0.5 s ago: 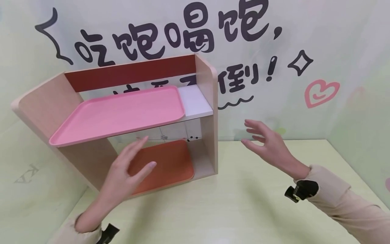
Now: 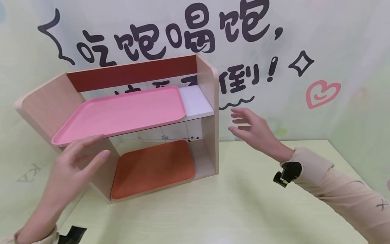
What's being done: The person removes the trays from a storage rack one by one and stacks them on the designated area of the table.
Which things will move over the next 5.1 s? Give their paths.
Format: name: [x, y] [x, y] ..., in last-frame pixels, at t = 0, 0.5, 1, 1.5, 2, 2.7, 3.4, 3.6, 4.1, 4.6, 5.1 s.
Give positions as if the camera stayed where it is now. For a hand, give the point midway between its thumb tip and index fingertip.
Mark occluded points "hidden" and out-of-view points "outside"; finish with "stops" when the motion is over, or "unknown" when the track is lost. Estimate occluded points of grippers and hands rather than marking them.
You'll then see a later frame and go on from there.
wooden two-tier storage rack: [140, 129] [140, 129] [140, 129] [140, 129] [140, 129] [141, 129] [143, 128] [145, 129] [160, 128] [185, 125] [211, 123]
pink tray: [126, 114] [126, 114] [126, 114] [126, 114] [127, 114] [127, 114] [130, 113] [131, 113] [148, 111] [171, 108] [196, 105]
orange tray: [154, 168] [154, 168] [154, 168] [154, 168] [154, 168] [154, 168] [154, 168] [154, 168] [168, 166] [184, 162] [199, 160]
left hand: [101, 144] [52, 135] [15, 126] [28, 122] [32, 123] [36, 119] [39, 118] [42, 117] [62, 116] [91, 112] [121, 104]
right hand: [225, 119] [214, 100] [208, 92] [207, 89] [208, 90] [211, 90] [214, 91] [217, 91] [235, 92] [260, 92] [290, 94]

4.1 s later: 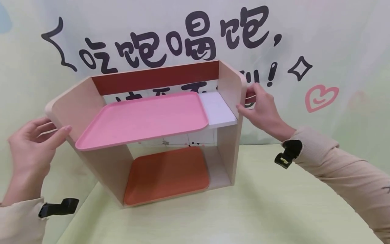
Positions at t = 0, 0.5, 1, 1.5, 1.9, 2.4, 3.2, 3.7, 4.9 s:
wooden two-tier storage rack: [160, 136] [185, 133] [211, 130] [228, 128] stops
pink tray: [147, 119] [171, 116] [197, 113] [215, 109] [218, 107] stops
orange tray: [168, 175] [184, 171] [200, 168] [212, 165] [215, 163] stops
left hand: [61, 124] [90, 120] [121, 112] [143, 103] [148, 102] stops
right hand: [236, 99] [261, 99] [292, 102] [312, 101] [312, 98] [309, 97] [308, 98] [314, 102] [266, 105]

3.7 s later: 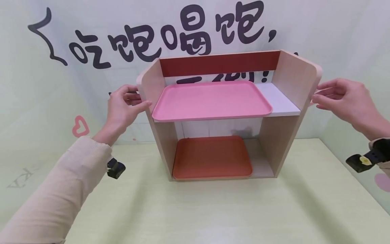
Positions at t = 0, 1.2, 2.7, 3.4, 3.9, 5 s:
pink tray: [211, 100] [211, 101] [214, 105] [216, 108] [218, 110] [220, 111]
right hand: [307, 96] [261, 100] [267, 110] [269, 116] [272, 122] [271, 106]

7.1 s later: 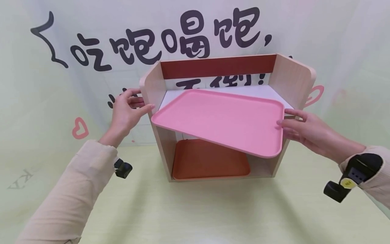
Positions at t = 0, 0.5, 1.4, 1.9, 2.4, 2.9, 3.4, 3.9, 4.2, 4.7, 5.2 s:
pink tray: [225, 120] [225, 120] [225, 120] [229, 119] [239, 112] [243, 135] [241, 161] [233, 178] [231, 192] [229, 207] [229, 214]
right hand: [276, 117] [276, 110] [275, 110] [280, 107] [292, 107] [298, 117] [292, 132] [278, 149] [271, 162] [265, 178] [263, 186]

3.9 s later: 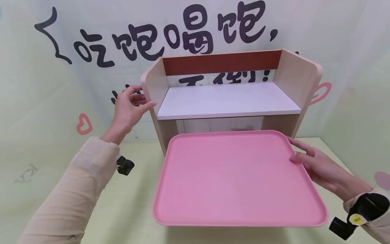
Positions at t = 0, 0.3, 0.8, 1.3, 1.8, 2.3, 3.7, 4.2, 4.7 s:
pink tray: [235, 176] [233, 190] [231, 206] [230, 212] [228, 213] [226, 215] stops
right hand: [281, 148] [274, 161] [268, 177] [266, 185] [263, 188] [261, 189] [258, 189] [256, 177] [248, 165]

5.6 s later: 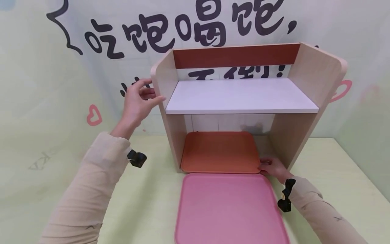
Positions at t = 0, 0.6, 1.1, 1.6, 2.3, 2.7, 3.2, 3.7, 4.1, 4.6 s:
orange tray: [221, 152] [221, 154] [223, 158] [225, 162] [227, 166] [227, 166] [227, 166] [227, 168] [228, 170] [229, 173]
right hand: [252, 164] [253, 167] [255, 175] [257, 183] [259, 192] [262, 180] [260, 171] [259, 173] [261, 177] [261, 180]

